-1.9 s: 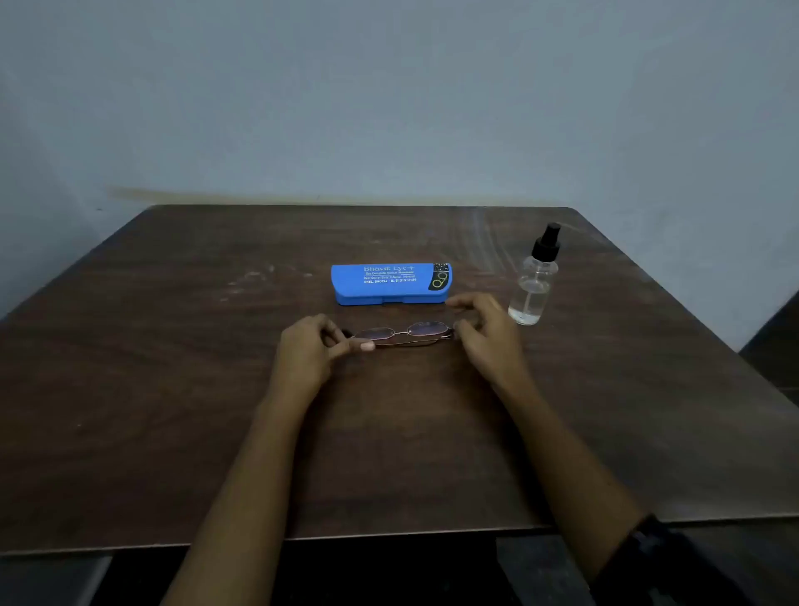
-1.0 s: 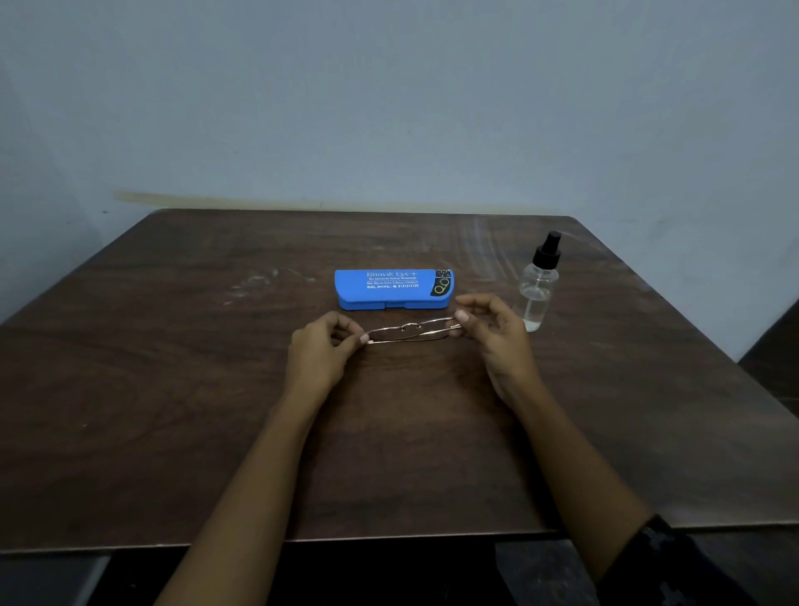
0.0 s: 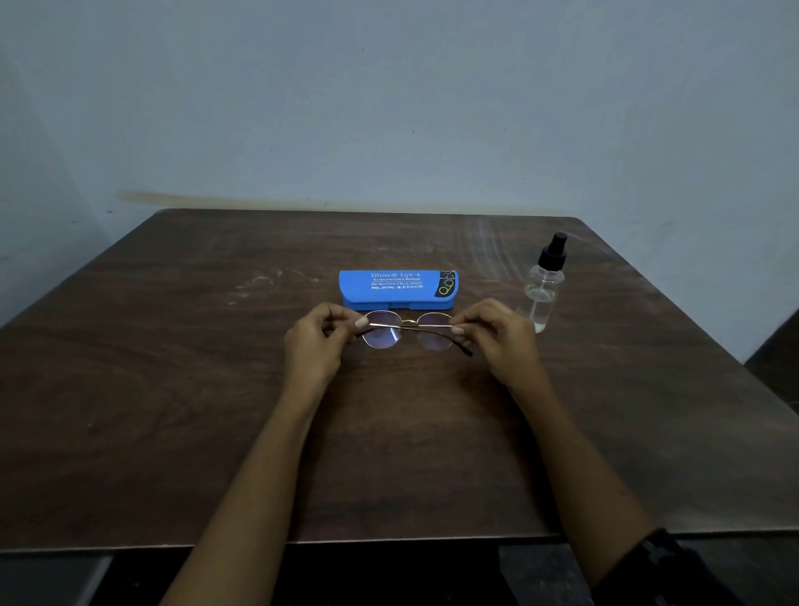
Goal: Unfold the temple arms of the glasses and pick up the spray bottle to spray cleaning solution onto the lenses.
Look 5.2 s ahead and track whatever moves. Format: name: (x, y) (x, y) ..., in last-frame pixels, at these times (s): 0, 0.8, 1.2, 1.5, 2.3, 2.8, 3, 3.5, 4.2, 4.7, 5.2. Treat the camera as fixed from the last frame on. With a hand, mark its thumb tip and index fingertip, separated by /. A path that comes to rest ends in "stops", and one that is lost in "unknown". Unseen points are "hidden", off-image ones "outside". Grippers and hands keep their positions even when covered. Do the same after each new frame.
metal-framed glasses: (408, 326) (417, 338) (415, 334) (415, 332) (414, 331) (415, 330) (414, 330) (414, 325) (420, 320) stops
left hand: (363, 318)/(361, 319) (370, 329)/(380, 323) (369, 331)/(378, 320) (367, 325)/(375, 318) (357, 313)/(367, 304) (358, 314)/(367, 308) (357, 314)/(367, 307) (363, 320)/(366, 309) (364, 316)/(372, 310) (369, 320)/(377, 313) (371, 316)/(378, 308)
right hand: (458, 325)/(454, 325) (463, 330)/(457, 326) (465, 330)/(454, 322) (460, 329)/(452, 322) (453, 326)/(448, 317) (460, 318)/(456, 317) (460, 317)/(458, 317) (467, 312)/(470, 312) (505, 289)/(497, 288) (510, 280)/(571, 257) (515, 288)/(559, 253)

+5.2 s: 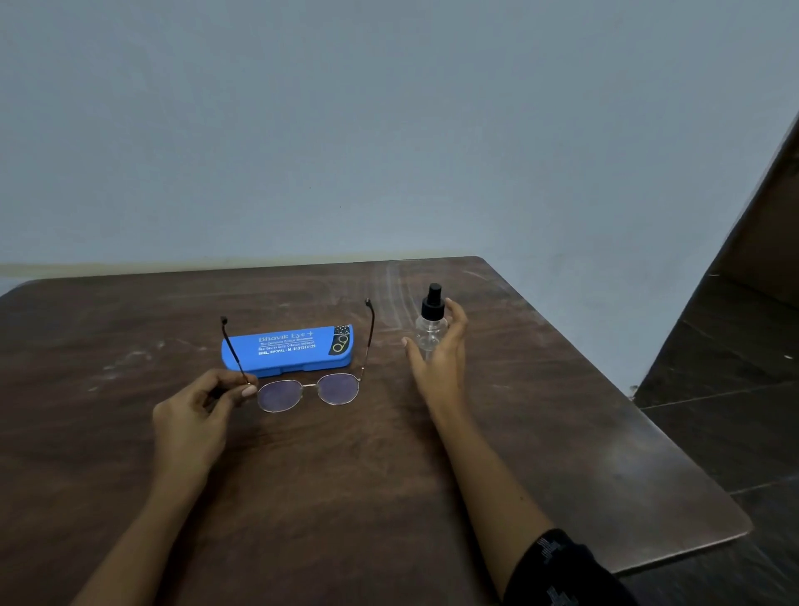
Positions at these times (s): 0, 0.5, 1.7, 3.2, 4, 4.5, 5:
metal-framed glasses: (308, 385) (300, 381) (275, 368) (266, 367) stops
clear spray bottle with black nozzle: (431, 331) (417, 348) (302, 415) (281, 428) (280, 430) (305, 418) (323, 414)
left hand: (249, 390)/(253, 380) (237, 386)/(240, 376) (214, 376)/(219, 371) (200, 376)/(206, 370) (201, 376)/(208, 372) (197, 376)/(204, 370) (192, 375)/(198, 369)
right hand: (406, 339)/(443, 301) (401, 351)/(443, 281) (278, 407)/(257, 345) (256, 425)/(239, 361) (259, 426)/(232, 357) (283, 411)/(273, 334) (303, 404)/(292, 344)

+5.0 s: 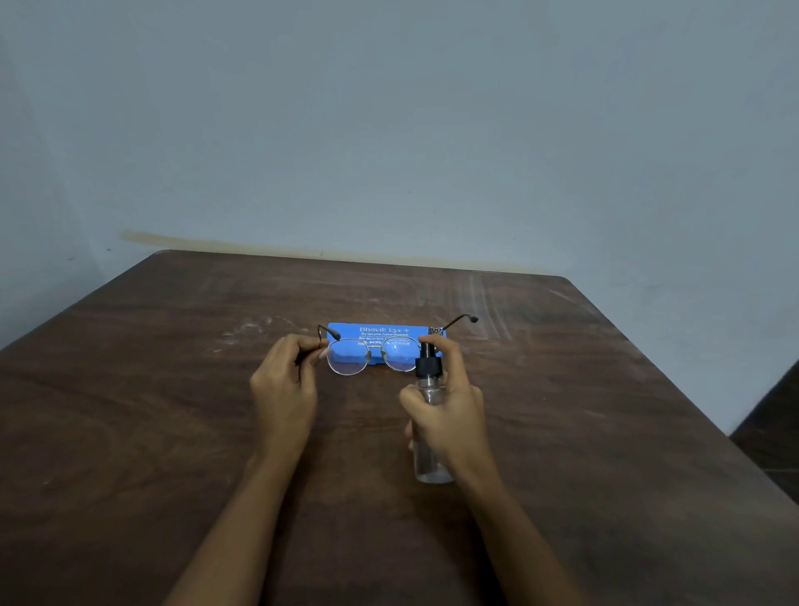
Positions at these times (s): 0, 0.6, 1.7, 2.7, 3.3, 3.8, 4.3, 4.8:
metal-framed glasses: (376, 351) (374, 351) (352, 315) (352, 320) (362, 324) (371, 331) stops
clear spray bottle with black nozzle: (432, 409) (432, 409) (389, 405) (375, 397) (400, 381) (418, 378) stops
left hand: (312, 352)/(320, 348) (312, 352)/(320, 346) (308, 358)/(317, 349) (316, 363)/(324, 356) (319, 366)/(325, 357) (324, 371)/(331, 362) stops
right hand: (412, 395)/(412, 337) (412, 395)/(413, 336) (364, 396)/(362, 329) (352, 394)/(340, 328) (382, 372)/(387, 295) (400, 366)/(402, 313) (396, 370)/(398, 314) (400, 371)/(401, 306)

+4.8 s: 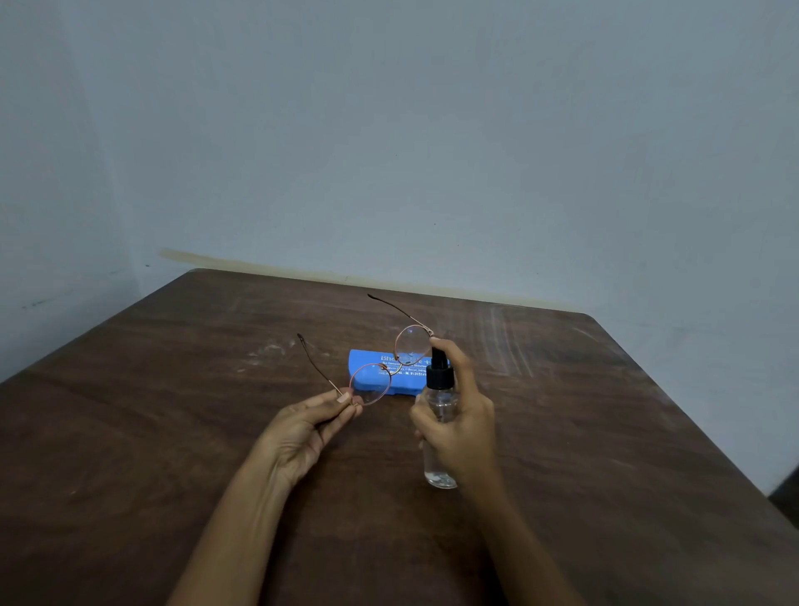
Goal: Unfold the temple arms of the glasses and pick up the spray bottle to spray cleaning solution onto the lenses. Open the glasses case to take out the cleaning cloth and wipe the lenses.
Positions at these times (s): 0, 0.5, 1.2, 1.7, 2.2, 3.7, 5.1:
metal-framed glasses: (396, 366) (395, 366) (397, 368) (404, 381) (412, 394) (407, 399) (409, 406)
clear spray bottle with black nozzle: (441, 416) (444, 415) (454, 404) (520, 383) (537, 393) stops
left hand: (346, 402)/(354, 394) (347, 403)/(355, 395) (348, 402)/(357, 392) (353, 404)/(362, 394) (359, 406)/(365, 388) (353, 395)/(357, 379) (351, 419)/(362, 408)
right hand: (422, 405)/(427, 340) (424, 402)/(435, 337) (441, 397)/(462, 329) (501, 380)/(539, 328) (521, 391)/(562, 338) (464, 403)/(460, 396) (463, 432)/(455, 422)

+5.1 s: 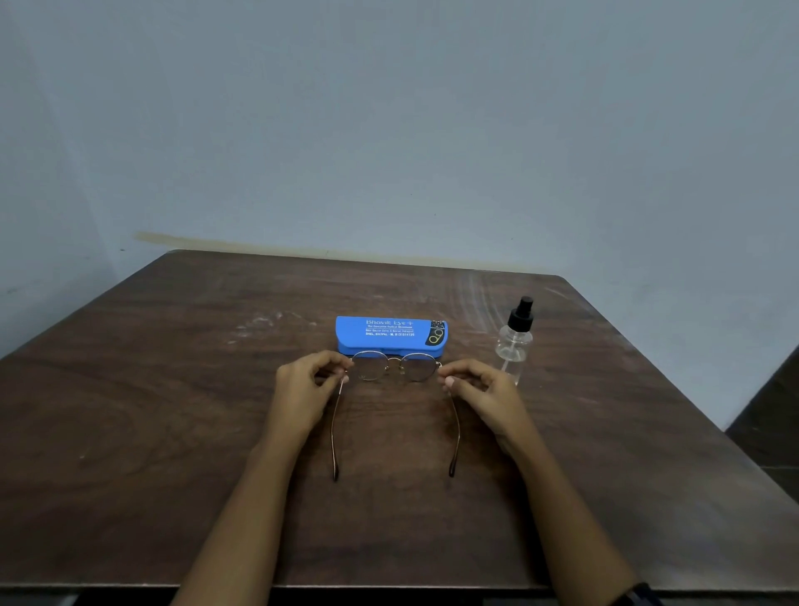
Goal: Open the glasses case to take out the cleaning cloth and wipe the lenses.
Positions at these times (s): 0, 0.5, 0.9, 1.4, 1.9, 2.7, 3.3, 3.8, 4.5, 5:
blue glasses case: (392, 336) (392, 336) (392, 336) (391, 331) (390, 322) (382, 316) (380, 315) (386, 319) stops
left hand: (341, 377)/(351, 366) (324, 371)/(335, 356) (330, 339)/(319, 311) (349, 341)/(339, 305) (355, 325)/(340, 294) (363, 320)/(339, 291) (363, 322)/(340, 291) (358, 339)/(341, 299) (358, 343)/(344, 309) (358, 344)/(344, 307)
right hand: (445, 381)/(437, 372) (454, 372)/(441, 364) (458, 348)/(444, 323) (428, 339)/(427, 313) (401, 332)/(401, 308) (398, 327)/(395, 309) (395, 318)/(396, 307) (410, 304)/(408, 297) (437, 297)/(437, 285) (445, 309)/(437, 289)

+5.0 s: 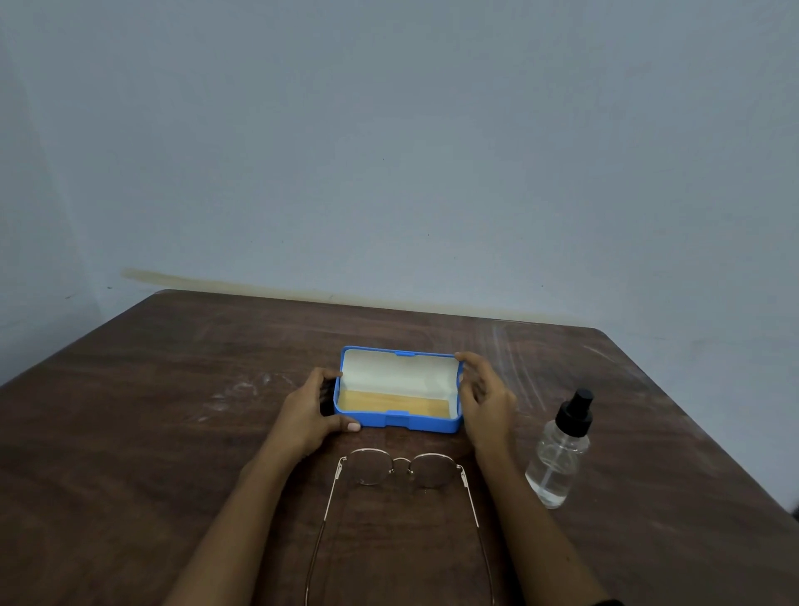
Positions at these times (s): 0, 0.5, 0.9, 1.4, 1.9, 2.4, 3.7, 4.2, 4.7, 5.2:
blue glasses case: (398, 392) (398, 395) (397, 394) (397, 396) (393, 398) (400, 416) stops
yellow cleaning cloth: (395, 404) (395, 404) (395, 404) (395, 404) (396, 402) (405, 398) (387, 373) (388, 373) (399, 374) (408, 379)
left hand: (358, 426)/(344, 375) (358, 428)/(347, 365) (359, 426)/(345, 364) (359, 426)/(345, 365) (359, 424)/(339, 371) (396, 398)/(410, 373) (375, 349)/(377, 345) (370, 348)/(376, 345) (383, 357)/(391, 344) (386, 363)/(396, 347)
right hand: (468, 382)/(458, 356) (458, 384)/(465, 374) (446, 391)/(445, 391) (451, 390)/(450, 391) (444, 395)/(446, 395) (437, 394)/(429, 384) (436, 375)/(423, 364) (410, 389)/(399, 378) (414, 373)/(416, 345) (401, 390)/(414, 349)

